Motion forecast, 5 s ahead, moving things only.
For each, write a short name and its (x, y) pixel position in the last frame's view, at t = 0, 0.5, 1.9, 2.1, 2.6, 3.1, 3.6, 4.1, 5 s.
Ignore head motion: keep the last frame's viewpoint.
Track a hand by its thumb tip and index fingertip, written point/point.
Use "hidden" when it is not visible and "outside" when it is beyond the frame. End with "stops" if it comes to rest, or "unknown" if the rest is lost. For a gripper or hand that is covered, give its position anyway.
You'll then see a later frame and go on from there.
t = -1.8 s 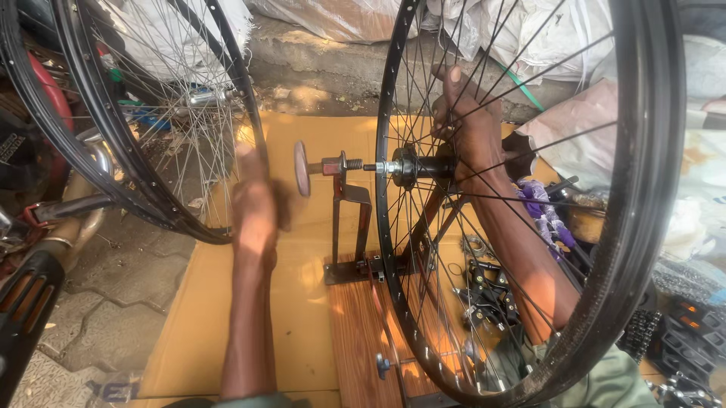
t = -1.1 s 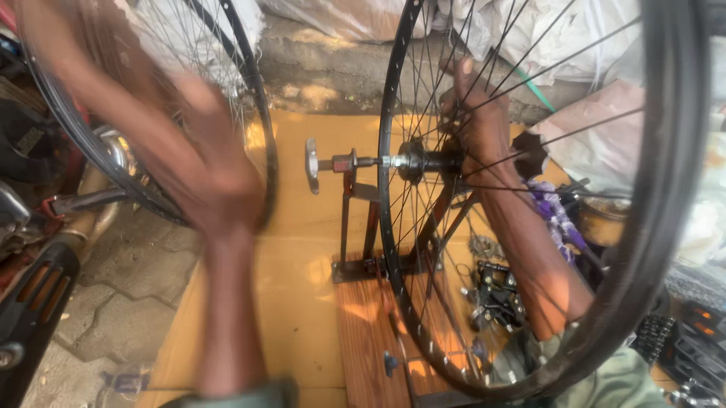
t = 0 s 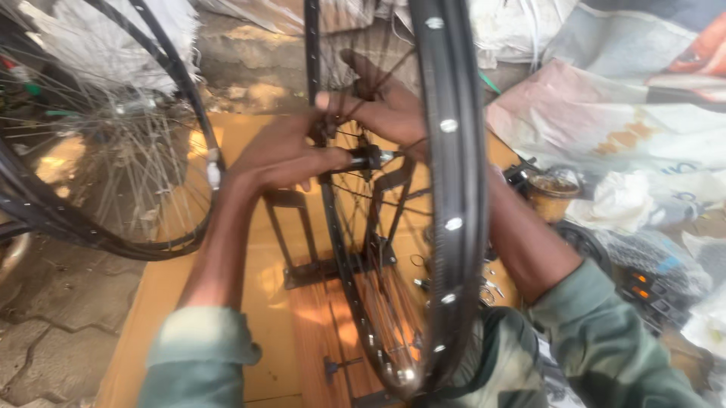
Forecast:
black bicycle wheel with black spokes: (386, 164) (391, 161) (370, 173) (359, 171) (367, 168) (369, 168) (378, 166) (389, 158) (380, 161)
left hand: (352, 164)/(329, 112) (357, 163)/(330, 135) (353, 159)/(329, 126) (356, 149)/(336, 118) (331, 168)/(315, 117) (334, 164)/(326, 131) (340, 167)/(325, 122) (356, 160)/(323, 103) (337, 165)/(321, 110)
right hand: (324, 109)/(349, 52) (434, 174)/(437, 157) (422, 246)/(426, 208) (451, 210)/(459, 184) (520, 97)/(478, 117) (468, 150)/(453, 113) (485, 137)/(469, 117) (472, 129)/(443, 149) (470, 123)/(460, 110)

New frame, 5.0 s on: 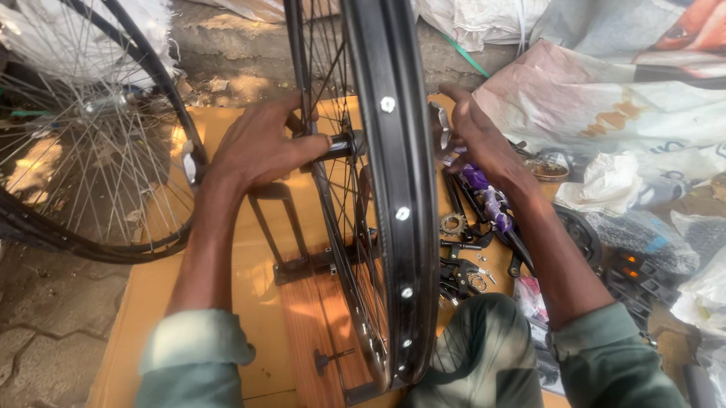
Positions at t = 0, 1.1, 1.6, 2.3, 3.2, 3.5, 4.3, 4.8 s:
black bicycle wheel with black spokes: (363, 147) (366, 131) (372, 132) (364, 136) (372, 134) (368, 134) (353, 107) (383, 132)
left hand: (318, 154)/(299, 97) (316, 128)/(304, 81) (321, 126)/(307, 89) (323, 138)/(305, 88) (316, 133)/(301, 82) (318, 132)/(305, 85) (318, 100)/(301, 55) (320, 124)/(311, 96)
right hand: (455, 103)/(445, 91) (416, 95)/(427, 112) (416, 101)/(430, 110) (420, 99)/(426, 108) (421, 103)/(416, 106) (414, 96)/(424, 109) (397, 58)/(403, 89) (428, 92)/(421, 106)

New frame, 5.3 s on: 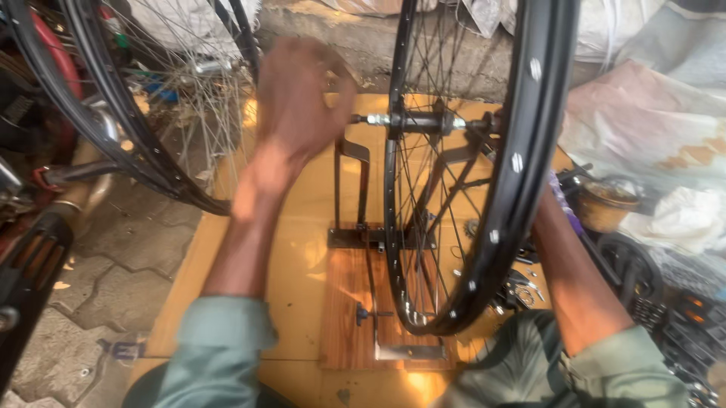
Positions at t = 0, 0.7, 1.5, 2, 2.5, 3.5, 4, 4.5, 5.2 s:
black bicycle wheel with black spokes: (459, 125) (450, 105) (441, 103) stops
metal truing stand with wooden base: (381, 239) (379, 222) (373, 211) stops
left hand: (359, 82)/(342, 59) (284, 86)/(294, 108) (303, 46)/(311, 67) (317, 54)/(314, 75) (303, 53)/(304, 75) (306, 66)/(299, 79) (345, 132)/(303, 97) (291, 220)/(315, 184) (375, 268)/(389, 270)
right hand: (510, 103)/(501, 111) (476, 47)/(474, 64) (506, 64)/(479, 78) (482, 69)/(463, 72) (480, 74)/(469, 78) (477, 71)/(473, 92) (482, 89)/(481, 106) (476, 89)/(478, 104) (475, 84)/(479, 96)

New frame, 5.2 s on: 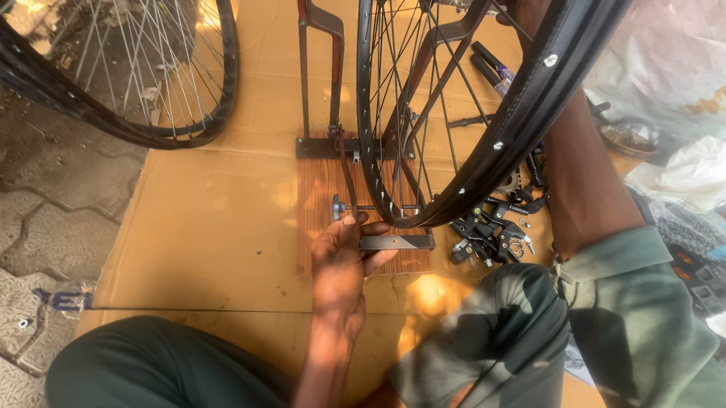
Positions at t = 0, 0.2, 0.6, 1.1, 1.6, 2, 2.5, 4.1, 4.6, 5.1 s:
black bicycle wheel with black spokes: (459, 68) (459, 68) (479, 63) (450, 77) (450, 77) (419, 107) (428, 182) stops
left hand: (350, 219)/(367, 220) (344, 208)/(323, 205) (490, 40)/(498, 25) (309, 130)/(337, 156) (356, 161)/(355, 145) (417, 205)/(414, 188) (418, 221)/(423, 206) unknown
right hand: outside outside outside/(500, 1) outside/(506, 3) outside (570, 244)/(565, 239) outside outside/(543, 393) outside outside

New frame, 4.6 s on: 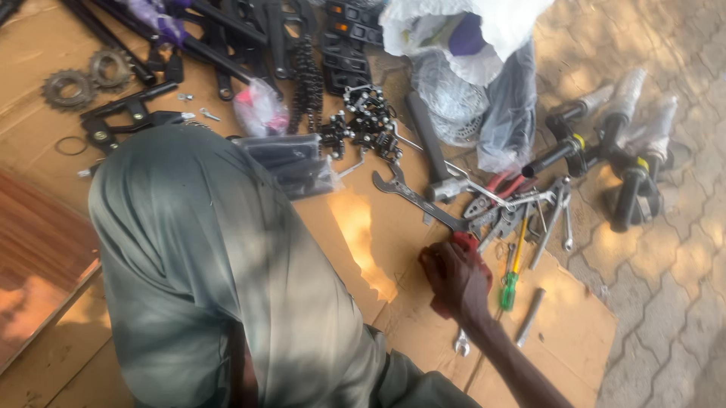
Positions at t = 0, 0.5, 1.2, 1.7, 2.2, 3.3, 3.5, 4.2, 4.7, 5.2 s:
round silver spoke wrench: (85, 173) (85, 173) (85, 173) (93, 165) (87, 161) (84, 165) (83, 165) (77, 168) (72, 172) outside
dark red cloth: (465, 266) (458, 345) hidden hidden hidden hidden hidden hidden hidden hidden
right hand: (426, 268)/(433, 263) (416, 224)/(407, 214) (154, 182)/(137, 175) (129, 179)/(126, 163) (95, 172)/(105, 157) (91, 180)/(99, 166) (90, 179)/(99, 166) (84, 183)/(88, 169) (80, 185)/(84, 171) outside

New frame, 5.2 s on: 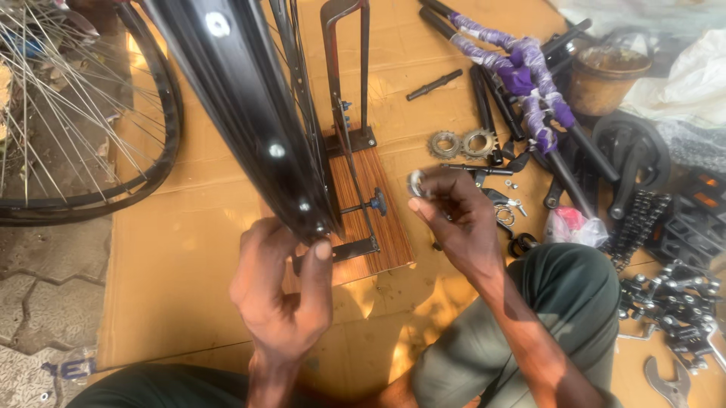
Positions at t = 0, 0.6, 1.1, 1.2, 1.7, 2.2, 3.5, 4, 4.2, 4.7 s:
black bicycle wheel with black spokes: (250, 91) (261, 46) (271, 44) (271, 46) (282, 22) outside outside outside outside outside
round silver spoke wrench: (417, 184) (389, 177) (384, 180) (387, 179) (389, 173) hidden hidden outside hidden hidden
left hand: (320, 242)/(311, 228) (323, 234)/(309, 214) (323, 234)/(312, 212) (323, 235)/(312, 212) (326, 234)/(312, 208) (302, 169)/(257, 105) outside outside outside outside
right hand: (414, 205)/(424, 188) (385, 207)/(420, 147) (380, 211)/(394, 156) (379, 210)/(385, 165) (385, 204)/(384, 145) (322, 111)/(313, 58) (218, 25)/outside (222, 60)/outside (254, 22)/outside outside

